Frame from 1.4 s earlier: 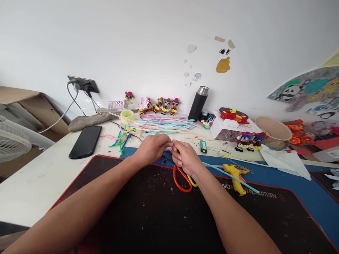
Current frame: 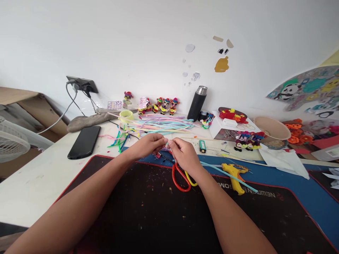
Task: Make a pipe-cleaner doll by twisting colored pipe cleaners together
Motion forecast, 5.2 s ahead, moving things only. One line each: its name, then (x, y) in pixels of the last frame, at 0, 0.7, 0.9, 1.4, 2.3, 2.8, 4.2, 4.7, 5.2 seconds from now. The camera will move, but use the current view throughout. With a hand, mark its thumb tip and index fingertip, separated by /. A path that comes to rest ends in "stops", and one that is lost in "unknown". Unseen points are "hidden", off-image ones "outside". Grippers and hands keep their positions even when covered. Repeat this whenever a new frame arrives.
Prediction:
left hand: (170, 141)/(160, 148) (170, 140)/(165, 146) (170, 142)/(164, 146) (171, 142)/(164, 146) (168, 141)/(160, 150) (169, 142)/(163, 148) (167, 139)/(161, 147) (161, 134)/(157, 139) (157, 140)/(156, 139)

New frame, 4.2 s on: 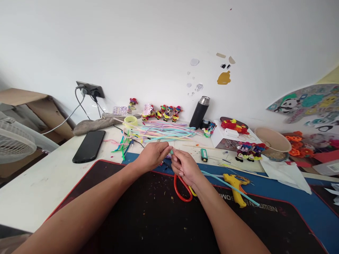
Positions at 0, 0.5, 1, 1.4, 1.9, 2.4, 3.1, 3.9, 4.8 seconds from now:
left hand: (171, 147)/(164, 155) (165, 142)/(160, 147) (160, 147)/(159, 146) (165, 156)/(165, 157) (169, 149)/(167, 150) (172, 150)/(170, 153) stops
right hand: (172, 147)/(175, 160) (176, 145)/(174, 154) (174, 148)/(172, 156) (173, 149)/(171, 157) (175, 147)/(175, 152) (175, 147)/(174, 156) (175, 148)/(175, 158) (175, 146)/(174, 156) (172, 148)/(175, 160)

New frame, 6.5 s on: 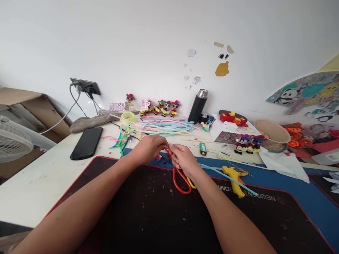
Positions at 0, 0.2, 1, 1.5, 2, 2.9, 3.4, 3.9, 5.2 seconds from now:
left hand: (165, 145)/(167, 147) (165, 144)/(166, 146) (167, 143)/(167, 145) (167, 143)/(166, 144) (168, 144)/(166, 144) (156, 146)/(155, 146) (158, 147)/(157, 143) (159, 145)/(156, 143) (160, 133)/(160, 133)
right hand: (168, 142)/(171, 153) (168, 142)/(169, 152) (172, 139)/(172, 148) (174, 137)/(174, 147) (170, 141)/(171, 147) (169, 143)/(170, 149) (169, 144)/(169, 150) (166, 147)/(166, 152) (165, 150)/(165, 152)

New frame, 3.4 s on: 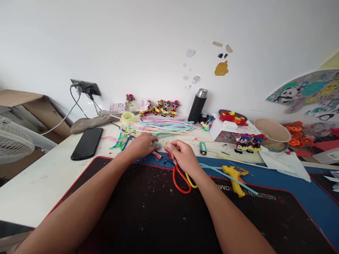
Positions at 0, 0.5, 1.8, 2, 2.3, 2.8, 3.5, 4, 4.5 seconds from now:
left hand: (158, 147)/(158, 143) (159, 145)/(156, 143) (159, 133)/(160, 133) (158, 133)/(159, 134) (159, 130)/(158, 132) (161, 127)/(157, 129) (156, 125)/(154, 126) (154, 130)/(152, 130) (158, 129)/(154, 130)
right hand: (168, 144)/(169, 150) (166, 147)/(166, 152) (165, 150)/(165, 152) (164, 151)/(164, 153) (163, 152)/(163, 154) (162, 154)/(163, 156) (161, 155)/(163, 157) stops

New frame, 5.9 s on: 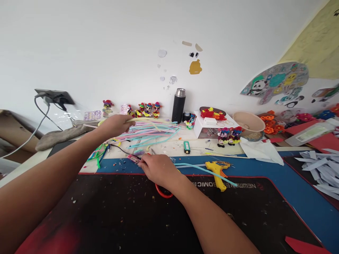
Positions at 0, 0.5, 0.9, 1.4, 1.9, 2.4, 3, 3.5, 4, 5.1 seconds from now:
pale yellow pipe cleaners: (147, 121) (148, 122) (148, 124) (175, 135) (184, 141) (182, 143) stops

